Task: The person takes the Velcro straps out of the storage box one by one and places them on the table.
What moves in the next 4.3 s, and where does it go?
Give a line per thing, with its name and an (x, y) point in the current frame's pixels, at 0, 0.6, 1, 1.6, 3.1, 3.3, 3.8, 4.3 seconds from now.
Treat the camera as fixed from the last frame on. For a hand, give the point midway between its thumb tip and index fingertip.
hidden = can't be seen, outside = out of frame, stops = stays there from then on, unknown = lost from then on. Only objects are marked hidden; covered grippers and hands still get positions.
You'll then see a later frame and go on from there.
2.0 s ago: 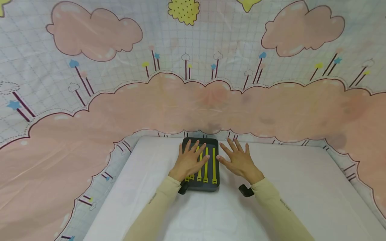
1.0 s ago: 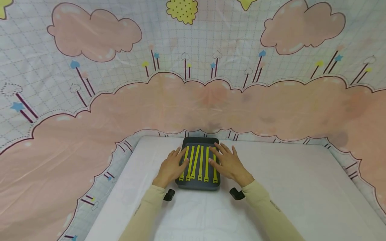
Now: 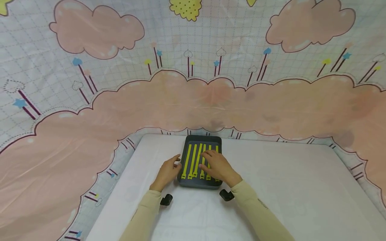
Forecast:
right hand: (196, 160) (191, 162) (189, 161) (185, 162) (180, 163) stops

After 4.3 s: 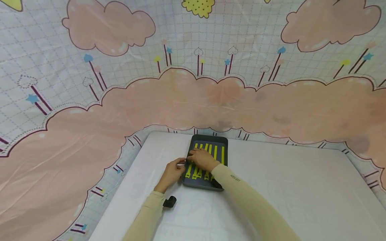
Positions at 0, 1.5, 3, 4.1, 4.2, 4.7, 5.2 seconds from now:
yellow Velcro strap: (192, 162) (195, 163) (201, 150) (209, 154) (209, 155) (216, 155) (224, 154)
right hand: (186, 160) (185, 160) (194, 149) (202, 147) (203, 148) (213, 147) (221, 148)

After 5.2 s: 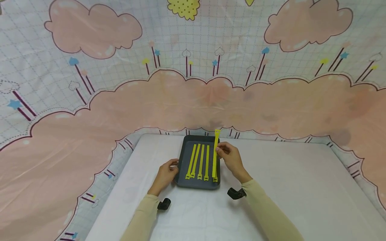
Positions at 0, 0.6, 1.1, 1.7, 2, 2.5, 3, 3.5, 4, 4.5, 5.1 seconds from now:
yellow Velcro strap: (215, 153) (226, 155) (228, 158) (227, 158) (226, 158) stops
right hand: (212, 148) (223, 150) (226, 152) (224, 153) (224, 154) (224, 155) (225, 155) (226, 155) (224, 154) (220, 153) (212, 155)

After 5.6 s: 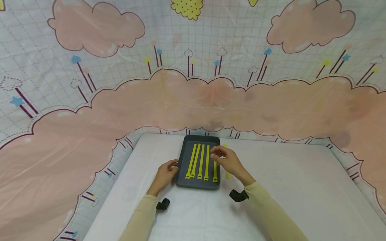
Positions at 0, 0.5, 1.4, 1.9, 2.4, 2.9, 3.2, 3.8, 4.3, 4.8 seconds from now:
right hand: (206, 154) (198, 152) (186, 155) (182, 155) (185, 157) (184, 158) (184, 159) stops

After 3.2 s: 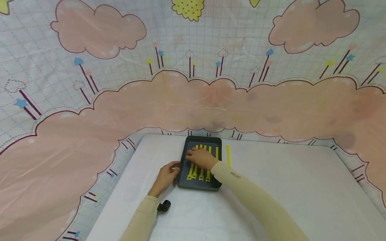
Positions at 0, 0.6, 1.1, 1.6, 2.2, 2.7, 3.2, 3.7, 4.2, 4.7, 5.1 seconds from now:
yellow Velcro strap: (193, 163) (193, 163) (192, 163) (193, 163) (188, 157) (192, 153) (199, 149) (198, 148) (201, 148) (206, 147) (211, 147)
right hand: (185, 160) (185, 161) (186, 161) (184, 162) (184, 156) (187, 153) (190, 148) (194, 144) (198, 145) (202, 145) (207, 145)

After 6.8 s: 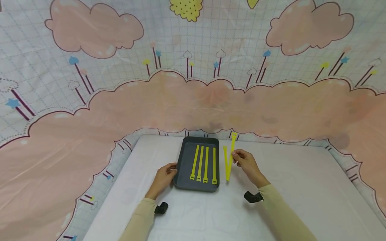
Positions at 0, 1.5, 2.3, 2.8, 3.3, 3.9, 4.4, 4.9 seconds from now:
yellow Velcro strap: (232, 156) (236, 162) (234, 162) stops

